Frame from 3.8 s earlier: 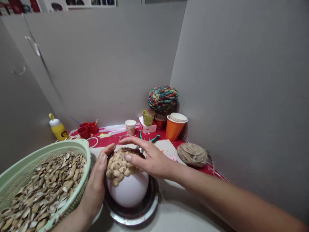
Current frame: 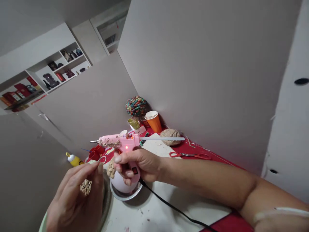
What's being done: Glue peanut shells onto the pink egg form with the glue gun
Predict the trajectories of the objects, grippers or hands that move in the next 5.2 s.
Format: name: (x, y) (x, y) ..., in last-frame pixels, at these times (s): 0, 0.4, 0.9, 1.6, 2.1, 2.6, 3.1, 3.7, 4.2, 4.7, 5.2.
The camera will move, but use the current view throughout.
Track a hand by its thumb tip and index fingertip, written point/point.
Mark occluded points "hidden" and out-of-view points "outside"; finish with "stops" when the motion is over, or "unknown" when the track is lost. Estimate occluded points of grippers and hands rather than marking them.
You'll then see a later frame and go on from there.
pink hot glue gun: (123, 144) (125, 145) (125, 146) (125, 150) (125, 151) (125, 152) (126, 150) (125, 153) stops
left hand: (99, 168)/(95, 166) (110, 159)/(108, 156) (104, 163)/(104, 163) (104, 163)/(106, 160) (103, 161)/(104, 159) (104, 160)/(106, 160) (111, 169)/(113, 168) (112, 164)/(114, 161) (109, 164)/(112, 162) (109, 168)/(108, 166) (110, 167)/(113, 164)
right hand: (115, 163)/(119, 165) (117, 167)/(122, 166) (116, 169)/(122, 167) (118, 173)/(125, 172) (119, 174)/(127, 172) (119, 178)/(130, 175) (120, 173)/(128, 172) (123, 177)/(129, 177) (122, 178)/(130, 176) (121, 178)/(129, 176) (123, 178)/(131, 177)

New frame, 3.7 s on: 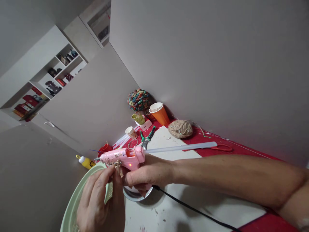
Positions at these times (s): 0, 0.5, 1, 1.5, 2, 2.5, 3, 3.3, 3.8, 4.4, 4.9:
pink hot glue gun: (127, 158) (125, 159) (127, 159) (127, 159) (127, 161) (126, 165) (127, 166) (129, 168) (128, 168) (129, 171) (128, 165)
left hand: (114, 171)/(114, 169) (110, 172)/(112, 170) (110, 176)/(108, 175) (113, 174)/(114, 172) (102, 181)/(99, 177) (107, 180)/(101, 176) (105, 178)/(104, 178) (93, 185)/(88, 182) (106, 184)/(105, 187) (108, 180)/(112, 176) (95, 190)/(93, 192)
right hand: (126, 186)/(133, 185) (124, 188)/(134, 185) (121, 191)/(132, 185) (125, 188)/(135, 185) (124, 191)/(131, 184) (123, 196)/(136, 189) (127, 196)/(136, 191) (125, 198)/(135, 192) (127, 196)/(135, 193) (130, 194)/(137, 189) (126, 189)/(132, 186)

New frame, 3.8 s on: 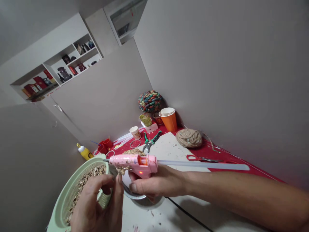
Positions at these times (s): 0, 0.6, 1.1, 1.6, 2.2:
pink hot glue gun: (136, 164) (135, 168) (136, 162) (140, 174) (140, 180)
left hand: (114, 176)/(113, 179) (116, 173)/(121, 169) (103, 179)/(99, 181) (129, 189)/(131, 186) (133, 194)/(132, 194)
right hand: (133, 191)/(142, 191) (134, 190)/(142, 187) (132, 185)/(138, 183) (132, 196)/(138, 193) (138, 195)/(148, 193)

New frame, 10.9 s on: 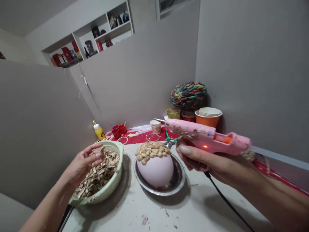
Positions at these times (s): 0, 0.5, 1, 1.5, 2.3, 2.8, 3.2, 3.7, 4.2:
pink hot glue gun: (205, 137) (188, 143) (255, 110) (275, 112) (285, 118) (281, 117) (292, 118) (282, 119) hidden
peanut shell half: (124, 153) (134, 153) (206, 133) (211, 134) (213, 138) (210, 138) (214, 138) (210, 140) hidden
left hand: (102, 153)/(102, 144) (135, 157)/(133, 142) (113, 150)/(112, 136) (96, 144)/(95, 141) (103, 165)/(103, 150) (94, 138)/(98, 144) (50, 115)/(77, 123) (76, 139)/(90, 145) (110, 151)/(117, 152)
right hand: (178, 147)/(176, 145) (171, 158)/(161, 153) (214, 126)/(209, 128) (221, 127)/(220, 128) (222, 129)/(223, 134) (223, 129)/(220, 132) (222, 129)/(226, 134) (219, 131)/(214, 132) unknown

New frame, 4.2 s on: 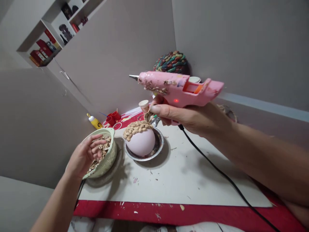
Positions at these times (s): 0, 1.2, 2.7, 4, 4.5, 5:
pink hot glue gun: hidden (152, 106) (145, 126) (173, 88) (171, 98) (169, 114)
left hand: (94, 136)/(102, 136) (132, 130)/(134, 123) (139, 135)/(132, 127) (132, 125)/(130, 121) (134, 125)/(132, 119) (126, 125)/(126, 121)

